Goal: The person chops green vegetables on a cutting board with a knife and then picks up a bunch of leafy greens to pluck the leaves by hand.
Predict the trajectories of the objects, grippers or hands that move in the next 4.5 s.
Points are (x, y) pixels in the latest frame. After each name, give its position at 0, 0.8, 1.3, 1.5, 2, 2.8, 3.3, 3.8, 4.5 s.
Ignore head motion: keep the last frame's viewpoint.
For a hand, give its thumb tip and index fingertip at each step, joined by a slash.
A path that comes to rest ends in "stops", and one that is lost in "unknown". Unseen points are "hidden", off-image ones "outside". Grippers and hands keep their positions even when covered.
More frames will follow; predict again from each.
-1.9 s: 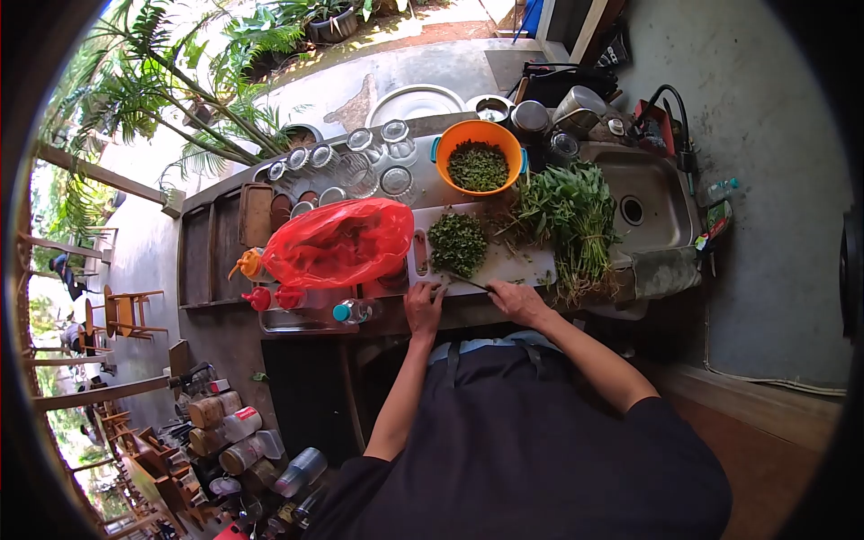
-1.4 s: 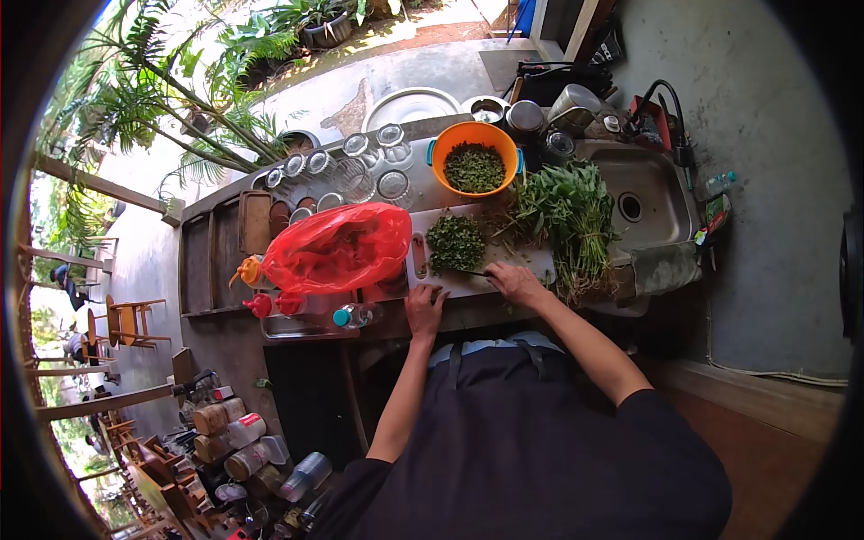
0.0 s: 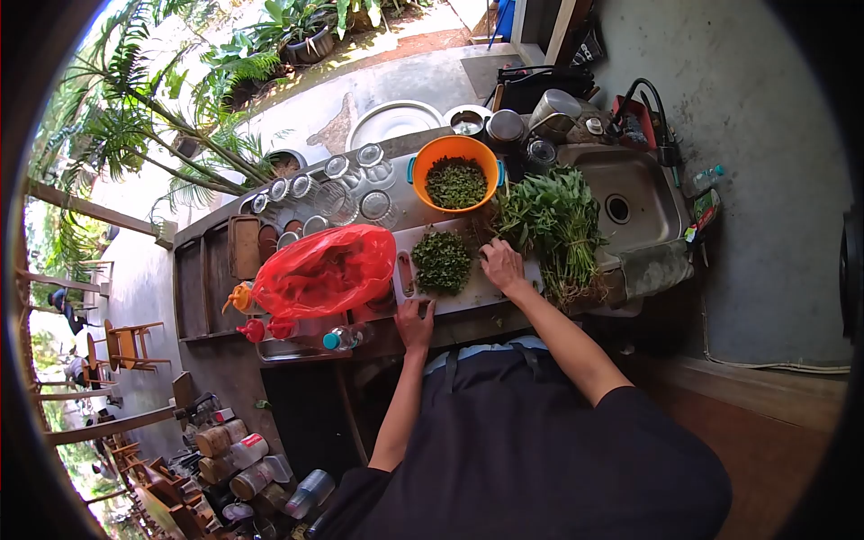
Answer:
leafy green stalk: hidden hidden hidden hidden hidden (557, 251) (558, 257) (538, 257) (529, 268)
left hand: (434, 300)/(427, 299) (434, 299)/(427, 299) (435, 299)/(427, 299) (438, 294)/(434, 295) (527, 283)/(525, 279) (557, 257)/(560, 259) (556, 274)/(557, 273) (531, 279)/(536, 278) (513, 303)/(518, 303)
right hand: (482, 257)/(485, 248) (510, 225)/(514, 223) (547, 234)/(549, 233) (565, 270)/(564, 269) (557, 267)/(562, 266) (559, 262)/(557, 268) (566, 277)/(561, 281) (546, 250)/(555, 241) (542, 217)/(541, 229)

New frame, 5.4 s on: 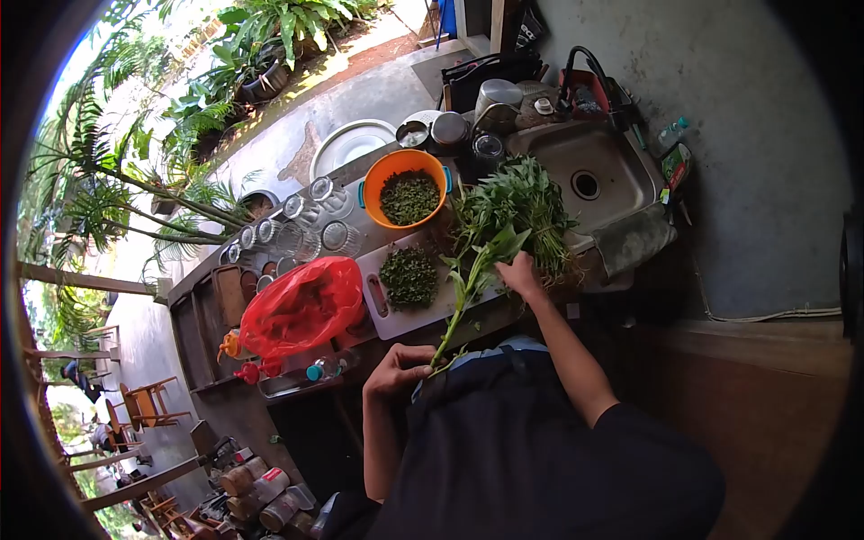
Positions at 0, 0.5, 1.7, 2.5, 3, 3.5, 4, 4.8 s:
leafy green stalk: (467, 290) (407, 266) (414, 236) (362, 259) (401, 243) (418, 246) (398, 260) (399, 263)
left hand: (434, 371)/(446, 360) (435, 321)/(437, 309) (447, 288)/(444, 272) (393, 278)/(391, 267) (431, 289)/(425, 270) (431, 295)/(419, 284) (435, 298)/(425, 284) (442, 305)/(432, 285)
right hand: (497, 256)/(501, 252) (474, 260)/(476, 263) (448, 269)/(449, 268) (461, 273)/(460, 275) (454, 234)/(459, 229) (425, 269)/(426, 271) (434, 260)/(437, 263) (437, 253)/(439, 258)

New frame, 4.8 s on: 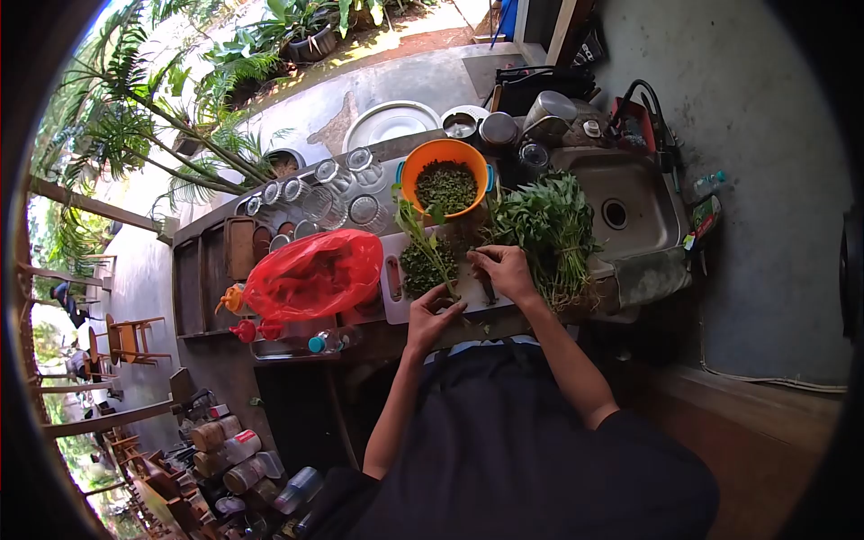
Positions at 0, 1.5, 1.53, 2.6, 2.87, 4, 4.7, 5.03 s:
leafy green stalk: (429, 251) (426, 259) (425, 259) (436, 260) (449, 258) (434, 276) (406, 293) (405, 299)
left hand: (464, 303)/(457, 281) (440, 279)/(448, 271) (440, 280)/(448, 271) (441, 280)/(440, 268) (451, 281)/(450, 269) (448, 297)/(442, 287) (436, 292)/(434, 293) (427, 295)/(427, 293)
right hand: (471, 249)/(470, 255) (488, 235)/(501, 231) (489, 235)/(501, 232) (487, 245)/(488, 237) (458, 272)/(459, 269) (483, 263)/(481, 266) (455, 302)/(455, 293) (473, 282)/(471, 278)

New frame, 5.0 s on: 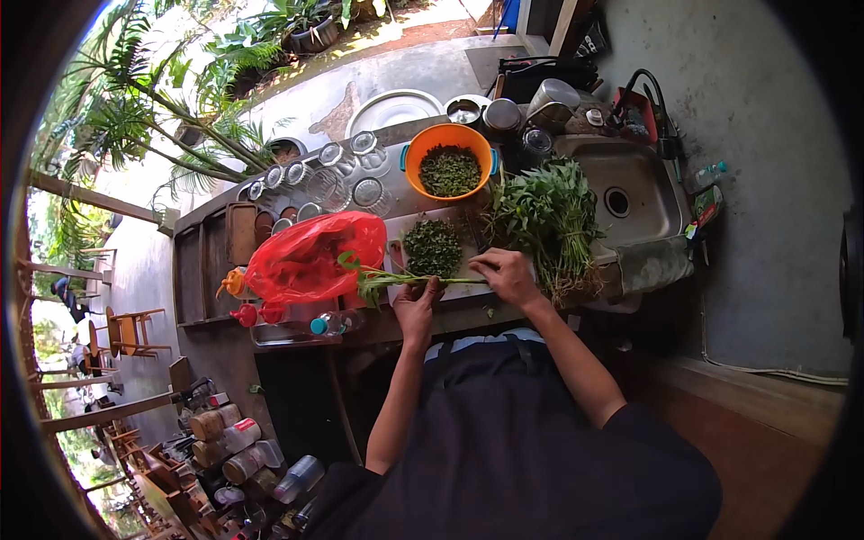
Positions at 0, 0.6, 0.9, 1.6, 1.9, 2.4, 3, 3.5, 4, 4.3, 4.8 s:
black-handled kitchen knife: (481, 247) (481, 247) (481, 247) (481, 247) (481, 247) (474, 274) (456, 270) (463, 262) (470, 250) (473, 248) (484, 285)
leafy green stalk: (409, 279) (407, 288) (403, 286) (395, 296) (400, 305) (406, 316) (414, 322) (421, 308) (425, 291) (426, 297) (436, 302)
left hand: (432, 275)/(432, 273) (427, 280)/(426, 279) (418, 278)/(416, 278) (412, 286)/(409, 287) (418, 296)/(418, 299) (422, 310)/(421, 312) (433, 317)/(431, 319) (431, 298)/(432, 301) (451, 274)/(442, 263) (442, 286)/(440, 279) (453, 288)/(453, 278)
right hand: (478, 262)/(476, 258) (503, 240)/(505, 238) (497, 221)/(507, 219) (508, 237)/(511, 227) (483, 262)/(493, 247) (488, 272)/(493, 263) (470, 267)/(473, 257) (469, 275)/(477, 279) (465, 257)/(469, 266) (476, 258)/(476, 260) (503, 304)/(491, 281)

